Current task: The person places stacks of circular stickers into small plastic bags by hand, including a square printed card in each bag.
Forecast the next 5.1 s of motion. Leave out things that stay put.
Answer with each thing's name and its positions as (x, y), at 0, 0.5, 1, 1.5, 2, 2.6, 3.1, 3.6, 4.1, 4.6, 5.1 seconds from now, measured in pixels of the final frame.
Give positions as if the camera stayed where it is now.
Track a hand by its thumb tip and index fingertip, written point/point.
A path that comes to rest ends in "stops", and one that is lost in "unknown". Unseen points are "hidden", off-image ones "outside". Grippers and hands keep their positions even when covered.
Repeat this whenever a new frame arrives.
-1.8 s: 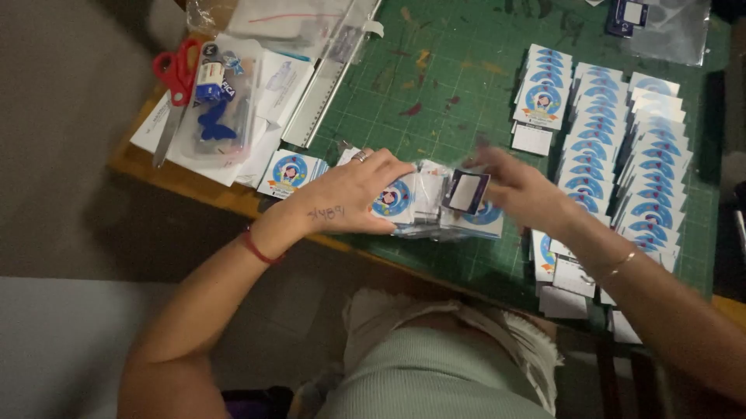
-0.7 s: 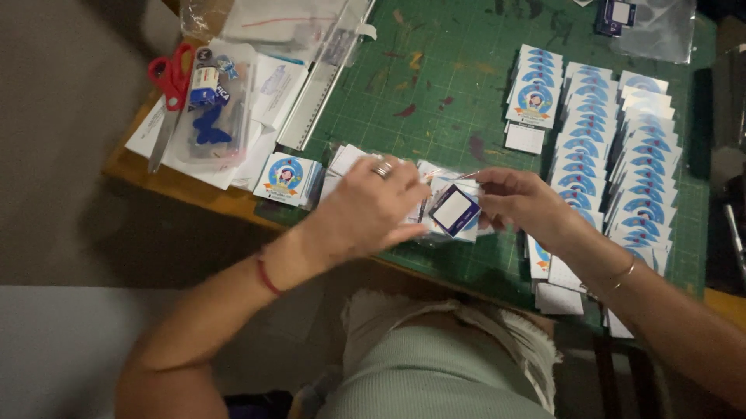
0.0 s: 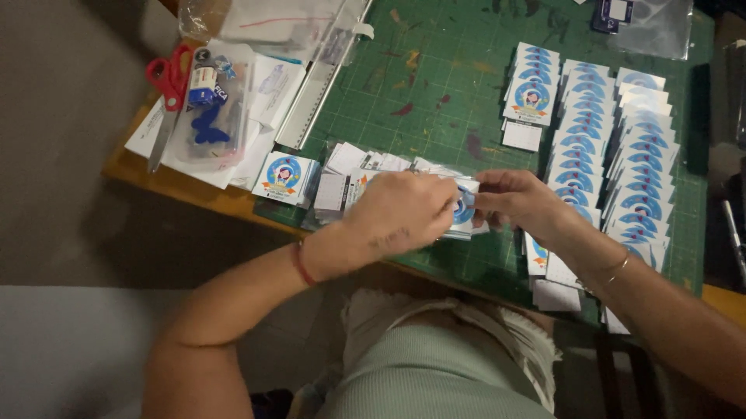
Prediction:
clear plastic bag filled with stickers: (396, 196) (398, 194) (399, 193) (397, 195) (408, 197) (397, 199) (393, 202) (395, 202) (396, 198) (393, 197) (381, 189)
left hand: (451, 206)/(438, 205) (469, 202)/(458, 213) (468, 205)/(471, 213) (474, 202)/(476, 214) (420, 258)/(445, 175) (413, 248)/(442, 176) (340, 224)/(362, 134) (341, 231)/(371, 149) (342, 232)/(376, 149) (366, 242)/(400, 164) (425, 236)/(435, 208)
right hand: (470, 200)/(461, 199) (481, 193)/(470, 190) (485, 189)/(470, 183) (470, 207)/(469, 214) (515, 220)/(500, 206) (479, 263)/(478, 258) (458, 271)/(464, 252) (459, 278)/(463, 265) (446, 281)/(464, 271) (453, 262)/(461, 268) (441, 260)/(448, 258)

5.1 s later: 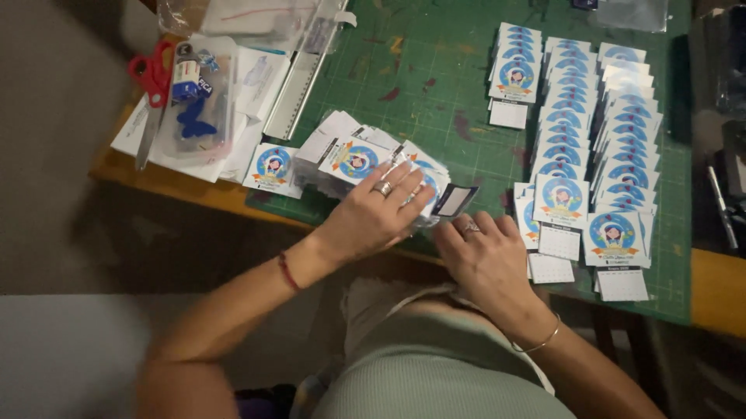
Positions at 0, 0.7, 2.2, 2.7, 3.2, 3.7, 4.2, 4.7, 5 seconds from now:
clear plastic bag filled with stickers: (375, 172) (411, 138) stops
left hand: (422, 218)/(431, 188) (400, 110)/(415, 97) (390, 82)/(403, 86) (372, 73)/(386, 52) (394, 77)/(399, 58) (397, 78)/(403, 69) (377, 61)/(371, 65) (417, 88)/(409, 76) (412, 85)/(412, 69)
right hand: (439, 241)/(446, 238) (528, 119)/(533, 56) (440, 38)/outside (449, 61)/(429, 58) (445, 63)/(430, 57) (443, 63)/(429, 63) (445, 67)/(434, 66) (450, 61)/(439, 56) (448, 62)/(436, 59)

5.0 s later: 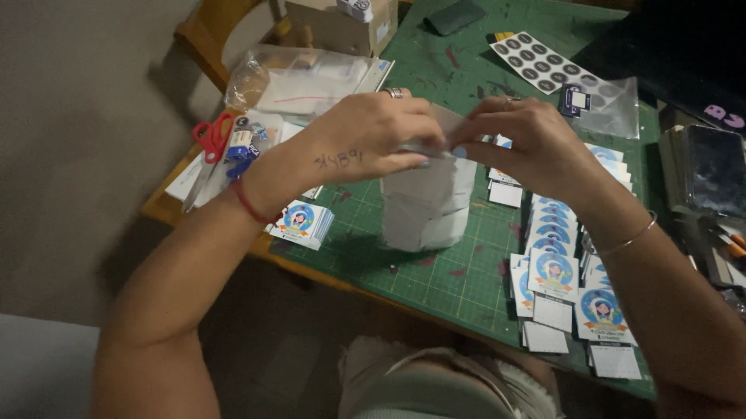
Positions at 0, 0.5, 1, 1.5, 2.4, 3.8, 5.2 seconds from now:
white square backing paper: hidden hidden hidden hidden (434, 126) (460, 149) hidden
left hand: (428, 162)/(429, 150) (419, 159)/(421, 151) (416, 154)/(431, 142) (414, 157)/(418, 109) (433, 155)/(442, 143) (417, 146)/(424, 142) (404, 141)/(417, 125)
right hand: (457, 148)/(448, 145) (469, 138)/(455, 136) (471, 132)/(454, 125) (470, 138)/(453, 113) (445, 149)/(446, 130) (481, 123)/(474, 94) (469, 137)/(456, 125)

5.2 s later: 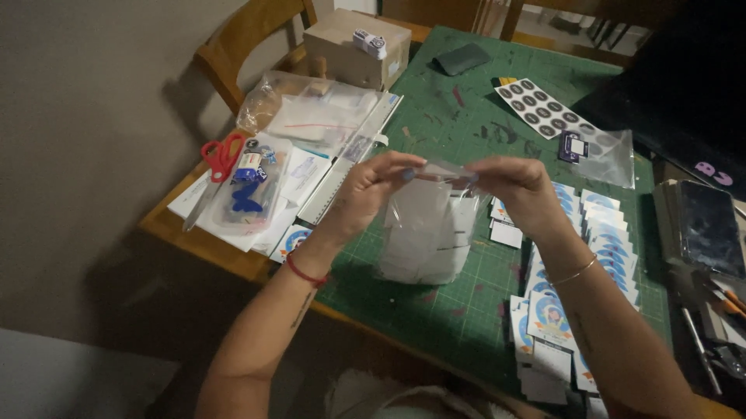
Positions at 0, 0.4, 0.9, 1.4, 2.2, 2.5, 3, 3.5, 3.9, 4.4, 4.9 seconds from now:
clear plastic bag filled with stickers: (428, 229) (428, 229) (428, 229) (428, 228) (428, 231) (429, 231) (429, 233) (429, 234) (429, 237) (433, 261) (429, 272)
left hand: (414, 177)/(428, 164) (404, 173)/(418, 161) (403, 172)/(421, 158) (406, 172)/(423, 159) (406, 173)/(424, 162) (408, 174)/(424, 161) (409, 175)/(426, 163) (412, 186)/(429, 166) (426, 191)/(431, 185) (430, 244)/(429, 231) (422, 282)/(419, 242)
right hand: (476, 178)/(464, 165) (468, 176)/(456, 160) (471, 178)/(453, 174) (475, 181)/(471, 152) (474, 175)/(445, 176) (479, 177)/(447, 175) (460, 183)/(448, 174) (450, 186)/(450, 175) (451, 189)/(447, 176) (448, 242)/(452, 237) (442, 259)/(430, 262)

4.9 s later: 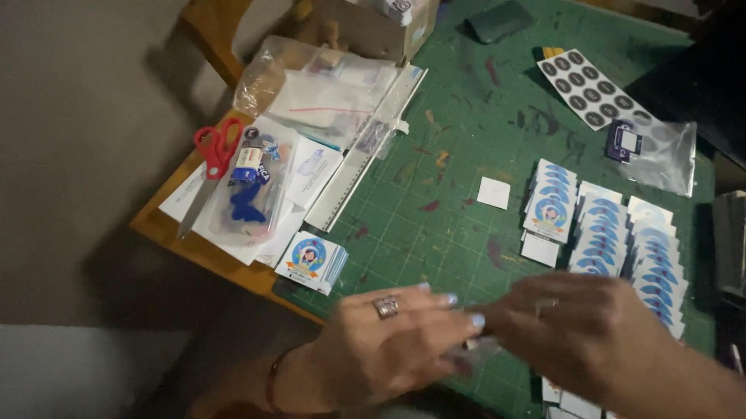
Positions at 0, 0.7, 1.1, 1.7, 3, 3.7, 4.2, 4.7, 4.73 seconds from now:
clear plastic bag filled with stickers: (476, 347) (487, 66) (477, 91) (477, 91) (489, 89) (476, 101) stops
empty clear plastic bag with square label: (653, 151) (653, 151) (653, 151) (648, 143) (713, 130) outside (607, 345) (524, 404) (526, 405)
left hand: (468, 366)/(470, 324) (321, 296)/(319, 259) (354, 296)/(363, 264) (448, 289)/(463, 264) (500, 142)/(498, 109) (577, 158)/(565, 97) (557, 320)/(559, 258) (525, 370)/(539, 370) (523, 372)/(540, 374)
right hand: (490, 326)/(476, 330) (475, 88)/(473, 90) (440, 136)/(441, 120) (615, 161)/(646, 159) (738, 139)/(734, 137) outside (670, 369)/(671, 355) (593, 402)/(579, 356) (586, 397)/(573, 362)

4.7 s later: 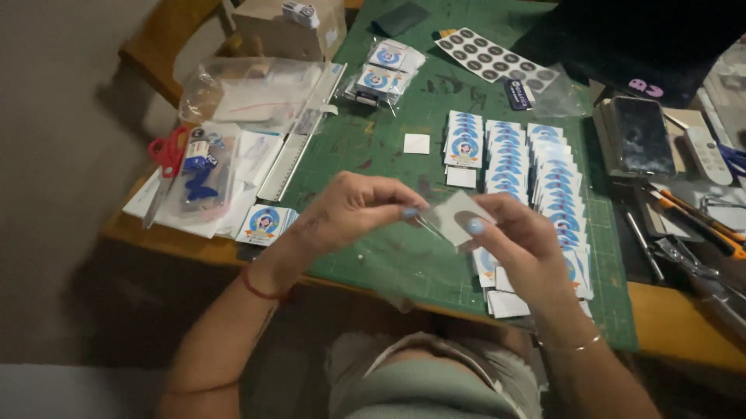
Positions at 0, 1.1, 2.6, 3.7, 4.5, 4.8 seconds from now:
empty clear plastic bag with square label: (425, 239) (436, 240) (434, 238) (439, 239) (439, 244) (441, 248)
left hand: (415, 211)/(427, 209) (433, 223)/(426, 232) (419, 224)/(445, 216) (441, 224)/(431, 218) (422, 229)/(421, 229) (419, 243)/(416, 235)
right hand: (473, 228)/(462, 209) (470, 232)/(468, 216) (462, 229)/(452, 216) (470, 229)/(459, 216) (465, 246)/(463, 226) (470, 240)/(460, 222)

